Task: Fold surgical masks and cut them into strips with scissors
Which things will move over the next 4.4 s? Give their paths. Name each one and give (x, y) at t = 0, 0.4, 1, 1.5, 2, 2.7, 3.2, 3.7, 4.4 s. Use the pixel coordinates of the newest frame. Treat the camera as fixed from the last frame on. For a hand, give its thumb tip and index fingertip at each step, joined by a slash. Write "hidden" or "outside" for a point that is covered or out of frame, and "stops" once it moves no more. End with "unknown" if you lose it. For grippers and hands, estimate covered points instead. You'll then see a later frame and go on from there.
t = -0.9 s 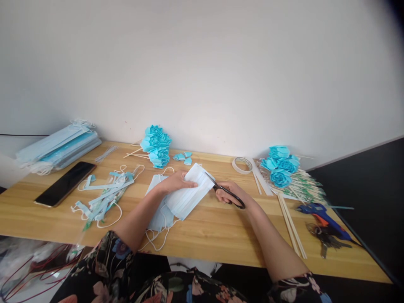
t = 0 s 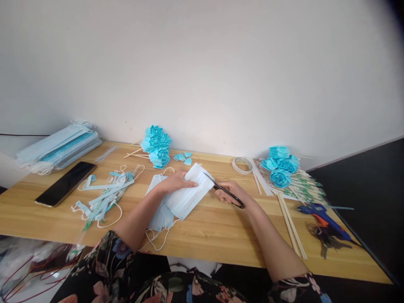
light blue surgical mask: (190, 192) (191, 192) (190, 191) (190, 193) (189, 193) (197, 182) (195, 164) (178, 147) (177, 155)
black-handled scissors: (222, 189) (221, 189) (222, 190) (221, 190) (219, 189) (227, 181) (220, 178) (205, 174) (204, 178)
left hand: (200, 187)/(196, 185) (200, 185)/(196, 185) (200, 183)/(194, 184) (201, 185)/(197, 186) (201, 185)/(196, 185) (191, 168)/(194, 179) (202, 182)/(202, 166) (182, 145)/(183, 139) (182, 154)/(184, 148)
right hand: (212, 193)/(209, 192) (213, 192)/(216, 196) (214, 193)/(215, 196) (212, 193)/(216, 196) (211, 192)/(218, 198) (219, 179)/(225, 190) (214, 166)/(212, 176) (197, 168)/(196, 171) (196, 171)/(195, 178)

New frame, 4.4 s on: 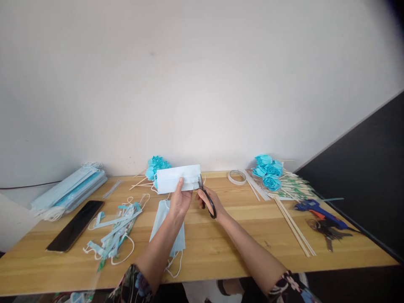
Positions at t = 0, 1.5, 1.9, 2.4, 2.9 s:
left hand: (182, 176)/(183, 171) (190, 180)/(192, 175) (191, 180)/(192, 174) (189, 181)/(192, 175) (190, 180)/(193, 179)

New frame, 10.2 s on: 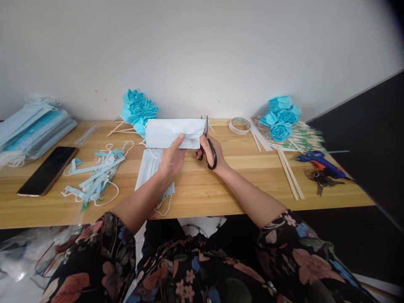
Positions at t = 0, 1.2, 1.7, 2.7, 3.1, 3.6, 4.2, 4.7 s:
light blue surgical mask: (176, 133) (177, 134) (177, 134) (166, 129) (152, 114) (158, 113) stops
left hand: (186, 133)/(186, 127) (185, 134)/(183, 124) (186, 134)/(185, 125) (180, 129)/(177, 121) (173, 124)/(166, 116) (179, 127)/(175, 123) (183, 131)/(179, 126) (184, 131)/(180, 126)
right hand: (200, 135)/(198, 147) (201, 134)/(202, 149) (199, 135)/(202, 150) (196, 139)/(191, 145) (195, 143)/(186, 147) (193, 145)/(187, 151) (190, 146)/(193, 151) (189, 149)/(190, 151)

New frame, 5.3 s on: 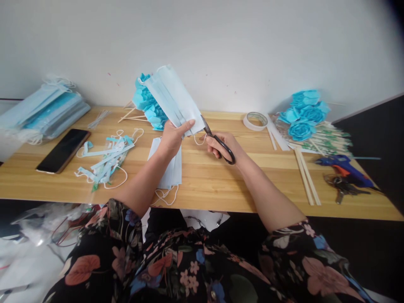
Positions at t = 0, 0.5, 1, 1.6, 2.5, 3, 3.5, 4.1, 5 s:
light blue surgical mask: (175, 99) (174, 100) (175, 102) (174, 104) (180, 107) (180, 109) (180, 109) (177, 112) (181, 112)
right hand: (200, 137)/(203, 145) (200, 137)/(205, 146) (201, 137)/(211, 149) (202, 138)/(206, 147) (202, 139)/(205, 147) (202, 139)/(207, 148) (201, 138)/(211, 149) (202, 141)/(206, 147) (202, 142)/(205, 119)

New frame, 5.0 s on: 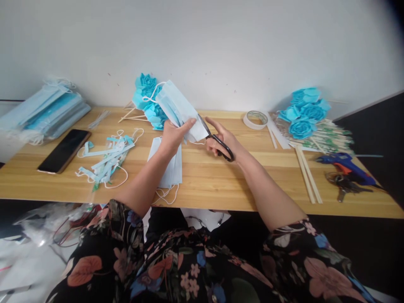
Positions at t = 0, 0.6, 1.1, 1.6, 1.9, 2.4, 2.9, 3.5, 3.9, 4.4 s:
right hand: (202, 140)/(205, 118) (202, 140)/(200, 124) (202, 140)/(199, 125) (201, 140)/(199, 127) (201, 140)/(199, 127) (201, 141)/(199, 127) (203, 139)/(198, 131) stops

